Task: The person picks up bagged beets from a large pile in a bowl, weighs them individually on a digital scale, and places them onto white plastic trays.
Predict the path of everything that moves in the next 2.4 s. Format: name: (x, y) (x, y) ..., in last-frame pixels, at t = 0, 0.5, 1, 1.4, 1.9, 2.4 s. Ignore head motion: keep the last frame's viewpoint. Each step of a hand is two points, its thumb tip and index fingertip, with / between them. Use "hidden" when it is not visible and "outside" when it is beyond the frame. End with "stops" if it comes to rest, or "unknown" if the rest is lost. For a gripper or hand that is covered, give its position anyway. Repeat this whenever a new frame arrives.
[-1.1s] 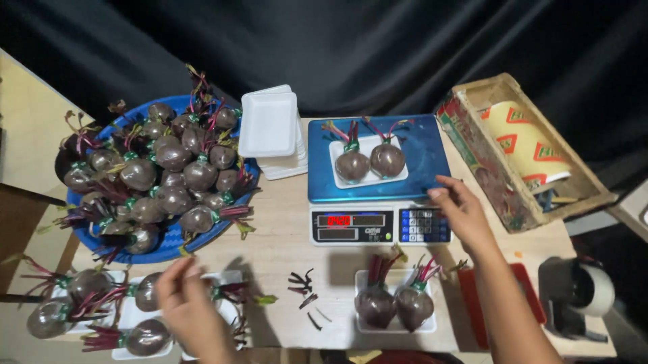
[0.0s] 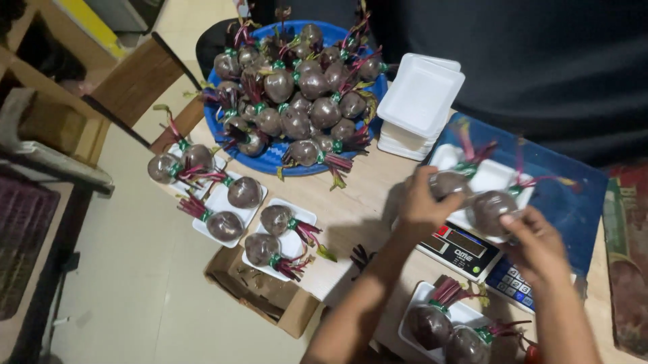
white tray with two bagged beets: (476, 195) (358, 219) (362, 226) (381, 239) (369, 232) (348, 201)
bagged beet with red stems: (303, 153) (303, 153) (303, 153) (303, 153) (305, 147) (273, 149)
left hand: (460, 196)/(436, 172) (342, 224)/(340, 203) (338, 218)/(347, 199) (334, 185)/(336, 170) (304, 162)/(323, 142) (281, 163)/(272, 136)
right hand: (504, 215)/(510, 209) (368, 235)/(390, 222) (370, 243)/(393, 236) (405, 263)/(415, 249) (386, 256)/(405, 240) (354, 218)/(375, 209)

